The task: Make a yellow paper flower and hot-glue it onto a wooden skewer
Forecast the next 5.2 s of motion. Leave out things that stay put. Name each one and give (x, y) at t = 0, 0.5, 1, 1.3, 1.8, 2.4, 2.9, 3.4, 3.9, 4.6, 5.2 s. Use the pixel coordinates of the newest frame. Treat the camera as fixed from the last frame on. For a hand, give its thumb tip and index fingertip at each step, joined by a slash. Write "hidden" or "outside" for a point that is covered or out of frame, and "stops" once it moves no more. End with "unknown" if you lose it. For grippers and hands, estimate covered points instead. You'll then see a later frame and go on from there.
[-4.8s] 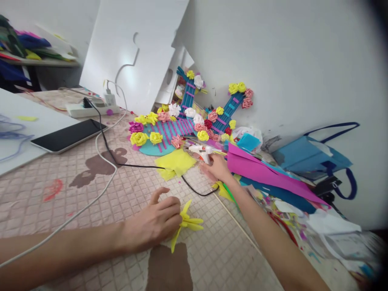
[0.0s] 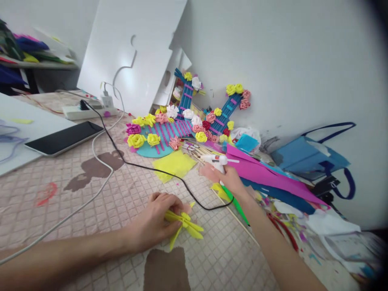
white hot glue gun: (217, 162) (201, 155) stops
right hand: (214, 169)/(213, 168) (198, 161)/(199, 159) (197, 160)/(198, 159) (200, 163)/(202, 156) (203, 201)/(197, 195) (194, 234)/(185, 230) (193, 235)/(183, 231) (198, 214)/(188, 211) (221, 172)/(220, 173) (207, 172)/(202, 171) (191, 177)/(183, 171)

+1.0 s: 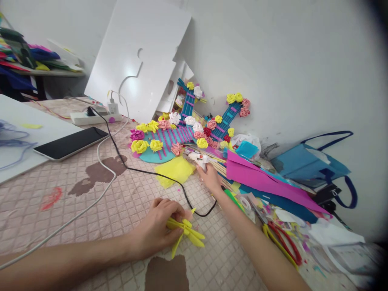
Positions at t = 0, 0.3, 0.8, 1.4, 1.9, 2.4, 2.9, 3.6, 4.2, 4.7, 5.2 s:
right hand: (198, 166)/(199, 165) (201, 169)/(203, 162) (205, 207)/(199, 201) (196, 241)/(188, 237) (195, 242)/(185, 238) (200, 221)/(189, 218) (223, 178)/(221, 179) (208, 178)/(203, 177) (193, 183)/(185, 176) (227, 185)/(221, 184) (216, 231)/(210, 229)

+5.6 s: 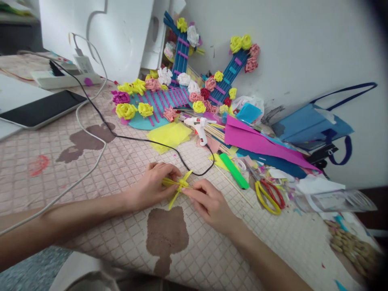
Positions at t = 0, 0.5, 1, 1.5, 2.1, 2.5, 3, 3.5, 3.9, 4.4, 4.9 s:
yellow paper flower: (182, 185) (182, 185) (181, 187) (183, 187) (183, 187) (183, 187) (184, 189) (195, 181) stops
wooden skewer: (234, 186) (234, 186) (234, 186) (234, 186) (236, 187) (229, 189) (207, 192) (209, 193) (209, 194) (209, 195) (205, 201)
left hand: (176, 185)/(179, 179) (178, 186)/(178, 180) (175, 175)/(175, 172) (181, 162)/(179, 163) (175, 148)/(173, 149) (168, 174)/(169, 170) (174, 170)/(173, 174) (189, 190)/(181, 179) (182, 177)/(183, 181) (181, 185)/(188, 179) (185, 197)/(192, 194)
right hand: (193, 199)/(181, 192) (193, 200)/(181, 193) (212, 181)/(205, 179) (230, 174)/(230, 178) (238, 184)/(236, 185) (221, 187)/(216, 186) (203, 193)/(203, 200) (206, 195)/(209, 202) (205, 196)/(206, 202) (208, 197)/(203, 196) (202, 205)/(195, 202)

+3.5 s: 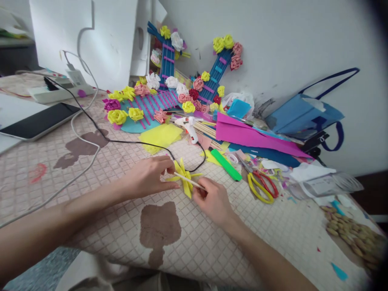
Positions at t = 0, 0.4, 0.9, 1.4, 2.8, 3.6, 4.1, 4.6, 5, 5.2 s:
wooden skewer: (199, 187) (199, 188) (198, 188) (194, 195) stops
left hand: (178, 185)/(171, 176) (173, 174)/(174, 177) (171, 181)/(177, 175) (175, 192)/(181, 188) (179, 197)/(179, 199) (179, 196)/(177, 200) (181, 195)/(177, 197) stops
right hand: (197, 189)/(199, 195) (195, 190)/(197, 196) (198, 190)/(193, 191) (192, 198)/(186, 196) (190, 198)/(183, 195) (189, 199)/(183, 197) (187, 198)/(185, 199) stops

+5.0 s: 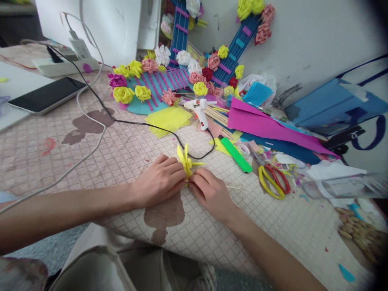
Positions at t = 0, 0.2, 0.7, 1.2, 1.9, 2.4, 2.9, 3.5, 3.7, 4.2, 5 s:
yellow paper flower: (187, 164) (185, 165) (184, 166) (184, 166) (184, 167) (184, 169) (183, 170) (183, 170) stops
right hand: (192, 183)/(189, 183) (190, 184)/(189, 183) (188, 183)/(186, 182) (189, 183)/(186, 183) (189, 183)/(186, 181) (192, 182)/(185, 182) (189, 183)/(186, 182) (191, 182)/(186, 180) (189, 184)/(185, 182) (191, 180)/(186, 182) (186, 195)/(188, 195)

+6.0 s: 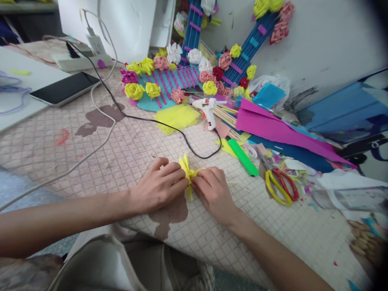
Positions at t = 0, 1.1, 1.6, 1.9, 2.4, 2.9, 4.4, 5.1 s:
yellow paper flower: (189, 174) (190, 175) (190, 174) (190, 174) (190, 176) (191, 175) (177, 159) (178, 160)
white hot glue gun: (207, 108) (207, 108) (207, 108) (207, 108) (207, 108) (207, 108) (204, 101) (228, 127)
wooden skewer: (204, 183) (204, 180) (203, 179) (204, 179) (207, 180) (238, 169) (233, 160) hidden
left hand: (186, 184)/(186, 184) (185, 182)/(180, 184) (187, 181)/(182, 183) (186, 180)/(183, 182) (186, 180)/(183, 182) (186, 180)/(183, 183) (169, 160)/(168, 168) (170, 161)/(169, 167)
right hand: (194, 185)/(190, 184) (193, 187)/(194, 186) (190, 192)/(194, 197) (188, 196)/(192, 197) (203, 184)/(201, 181) (242, 172)/(240, 175) (202, 121)/(206, 123) (223, 154)/(225, 163)

